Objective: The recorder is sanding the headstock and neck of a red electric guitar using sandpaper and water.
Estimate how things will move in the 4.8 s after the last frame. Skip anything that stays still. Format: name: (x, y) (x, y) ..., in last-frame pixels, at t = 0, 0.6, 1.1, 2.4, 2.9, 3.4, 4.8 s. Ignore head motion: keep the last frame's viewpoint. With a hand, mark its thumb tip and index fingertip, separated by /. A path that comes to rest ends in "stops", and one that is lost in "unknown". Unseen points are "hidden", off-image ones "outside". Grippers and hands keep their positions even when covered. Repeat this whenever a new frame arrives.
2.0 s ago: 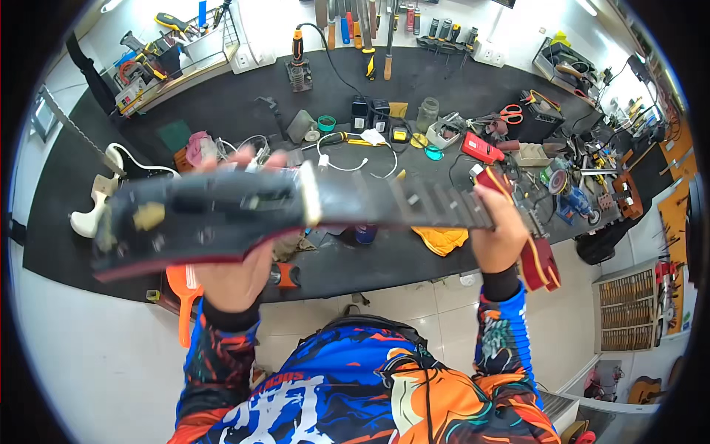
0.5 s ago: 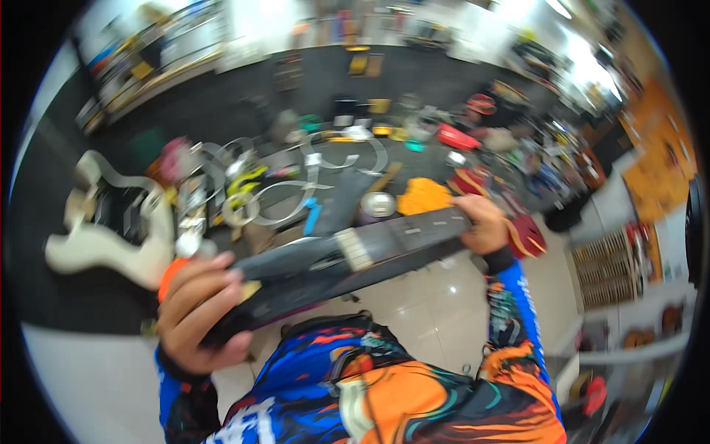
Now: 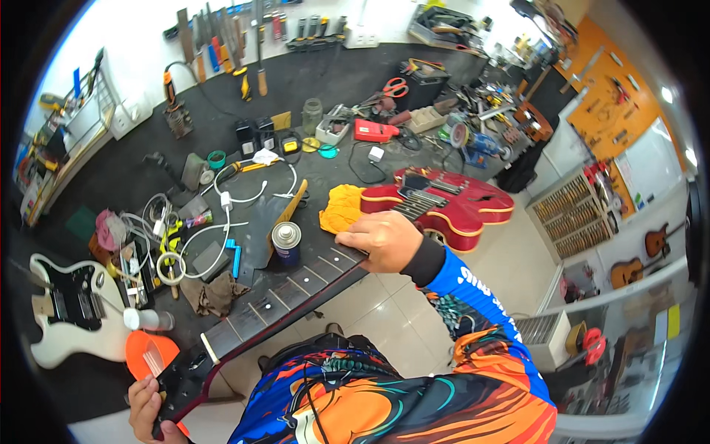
red electric guitar: (338, 261) (284, 278) (291, 278) (275, 284) (282, 277) (285, 277) (294, 275)
left hand: (166, 425)/(154, 392) (173, 375)/(181, 370) (191, 359)/(196, 359) (206, 349)/(189, 339) (228, 354)/(209, 332) (208, 350)/(194, 338) (249, 327)/(241, 320)
right hand: (361, 260)/(343, 241) (346, 245)/(331, 241) (331, 262)/(321, 254) (324, 258)/(314, 247) (316, 259)/(306, 250) (316, 260)/(307, 251) (314, 266)/(306, 257)

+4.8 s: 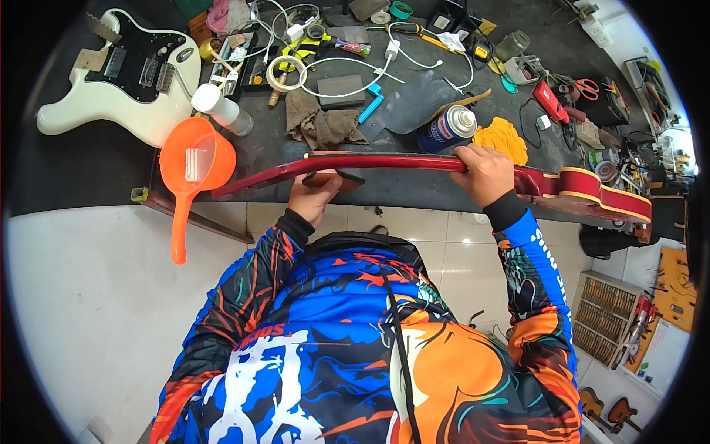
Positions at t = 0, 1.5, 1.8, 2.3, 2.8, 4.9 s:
red electric guitar: (433, 163) (416, 168) (426, 168) (465, 167) (459, 171) (419, 165)
left hand: (340, 181)/(334, 169) (335, 181)/(332, 161) (331, 179)/(328, 163) (327, 179)/(327, 159) (337, 182)/(336, 155) (387, 160)/(387, 161)
right hand: (458, 170)/(459, 156) (437, 175)/(439, 163) (457, 190)/(467, 162) (617, 240)/(620, 243) (603, 236)/(609, 238) (235, 149)/(235, 146)

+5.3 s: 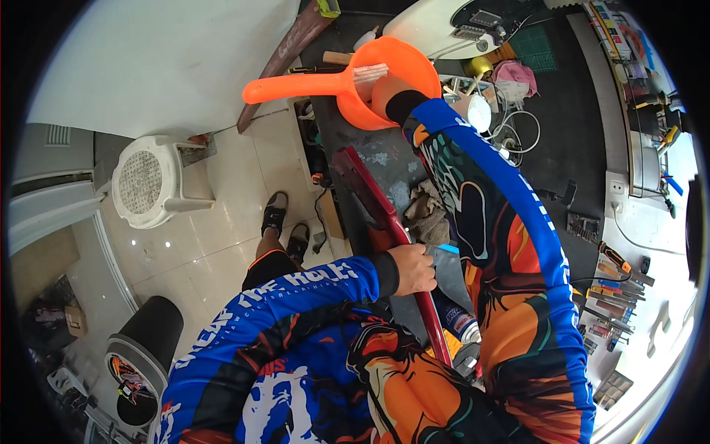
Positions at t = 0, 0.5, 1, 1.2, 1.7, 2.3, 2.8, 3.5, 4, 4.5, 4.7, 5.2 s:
red electric guitar: (428, 313) (425, 312) (425, 312) (423, 312) (420, 316) (413, 310) (417, 312) (421, 316) (416, 314) (417, 313) stops
folded yellow sandpaper: hidden hidden hidden hidden hidden (394, 74) (437, 147) (408, 184) (511, 104) (513, 80) (560, 132) (379, 192)
left hand: (423, 283)/(420, 282) (421, 284)/(418, 283) (419, 284)/(415, 283) (417, 285)/(414, 283) (410, 283)/(408, 283) (402, 280)/(406, 280) (404, 282)/(411, 281) (409, 284)/(413, 281) (404, 285)/(407, 283) (406, 287)/(408, 286) (411, 285)/(411, 284) (415, 287)/(412, 283)
right hand: (376, 105)/(375, 103) (372, 103)/(376, 99) (375, 104)/(377, 100) (376, 107)/(374, 103) (378, 101)/(383, 95) (399, 94)/(406, 86) (448, 149)/(438, 144) (416, 184)/(410, 183) (515, 99)/(513, 98) (515, 83)/(512, 80) (560, 144)/(552, 129) (374, 194)/(376, 186)

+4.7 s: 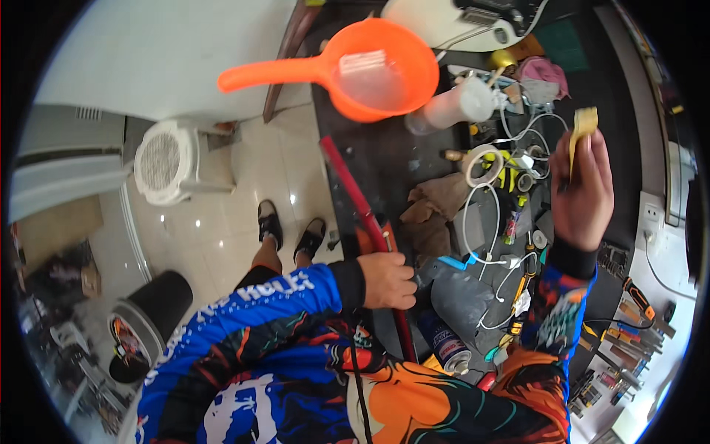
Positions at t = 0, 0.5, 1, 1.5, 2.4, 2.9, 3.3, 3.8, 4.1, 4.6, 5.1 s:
red electric guitar: (403, 327) (405, 328) (407, 330) (408, 332) (406, 333) (406, 338) (407, 341) stops
folded yellow sandpaper: (582, 128) (366, 190) (376, 199) (346, 149) (357, 167) (385, 213) (363, 170) (390, 218) (364, 172) (387, 211) (352, 155)
left hand: (398, 297)/(398, 296) (402, 300)/(400, 295) (407, 304)/(409, 299) (408, 307)/(411, 303) (410, 307)/(409, 304) (410, 312)/(410, 308) (410, 315)/(412, 310) (414, 314)/(417, 308) (413, 317)/(418, 311) (414, 318)/(418, 312) (414, 310)/(420, 304)
right hand: (583, 143)/(573, 124) (359, 190)/(366, 182) (364, 198)/(372, 197) (335, 145)/(346, 147) (344, 161)/(357, 167) (372, 210)/(385, 214) (349, 165)/(362, 171) (375, 212)/(387, 219) (350, 164)/(366, 170) (373, 212)/(389, 212) (338, 146)/(352, 156)

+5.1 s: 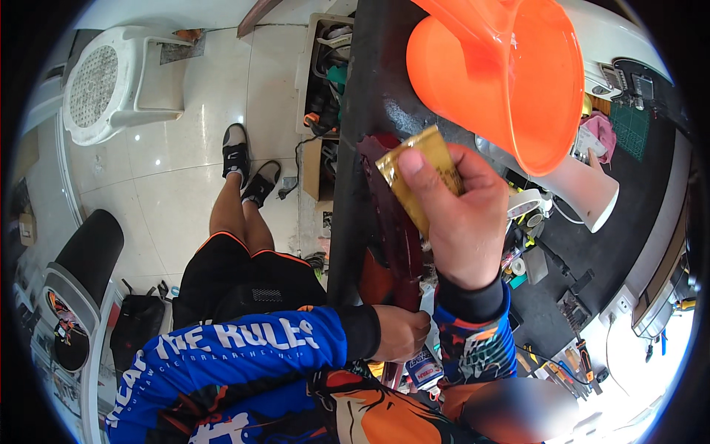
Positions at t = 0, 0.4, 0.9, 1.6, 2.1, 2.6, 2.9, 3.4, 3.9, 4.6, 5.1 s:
red electric guitar: (394, 371) (393, 372) (392, 373) (391, 363) (390, 361) (392, 368) (392, 367) (391, 364) (393, 367) (378, 258) (358, 135)
folded yellow sandpaper: (419, 173) (420, 214) (417, 174) (406, 189) (402, 190) (413, 230) (403, 167) (402, 152) (443, 234) hidden hidden
left hand: (402, 335)/(409, 328) (401, 339)/(404, 331) (401, 346)/(408, 336) (394, 340)/(400, 333) (392, 334)/(399, 326) (395, 336)/(400, 329) (396, 334)/(398, 327) (392, 329)/(401, 323) (397, 332)/(400, 327) (391, 326)/(392, 321) (391, 322)/(391, 323)
right hand: (407, 155)/(409, 166) (405, 203)/(413, 207) (408, 162)/(410, 171) (394, 183)/(399, 189) (396, 181)/(402, 184) (402, 220)/(409, 222) (393, 159)/(396, 170) (392, 142)/(397, 149) (424, 244)/(440, 238) outside/(415, 432) outside/(397, 442)

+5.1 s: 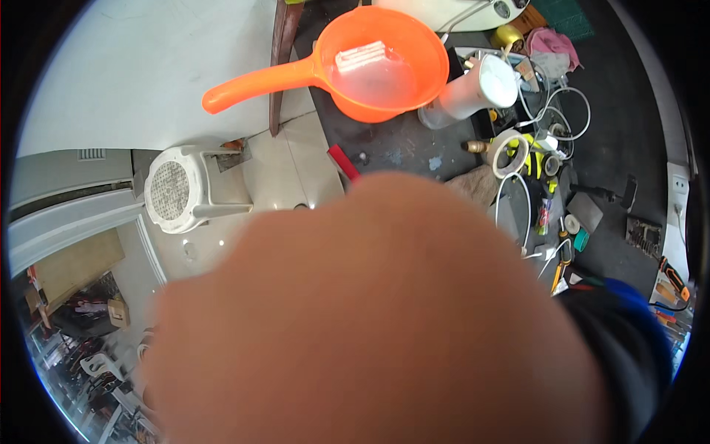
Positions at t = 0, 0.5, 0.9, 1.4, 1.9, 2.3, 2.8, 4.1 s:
red electric guitar: (344, 163) (444, 343) (444, 346) (443, 346) (444, 347) (442, 348) (441, 348) (445, 341)
folded yellow sandpaper: hidden (421, 214) (420, 220) (442, 209) (425, 225) (421, 218) (421, 218) hidden
left hand: (431, 305)/(429, 303) (441, 315)/(443, 311) (443, 315)/(444, 310) (445, 314)/(442, 309) stops
right hand: (310, 324)/(328, 312) (403, 207)/(412, 210) (400, 220)/(414, 220) (426, 209)/(433, 203) (404, 235)/(416, 223) (400, 224)/(407, 212) (398, 226)/(409, 215) (362, 55)/(369, 57)

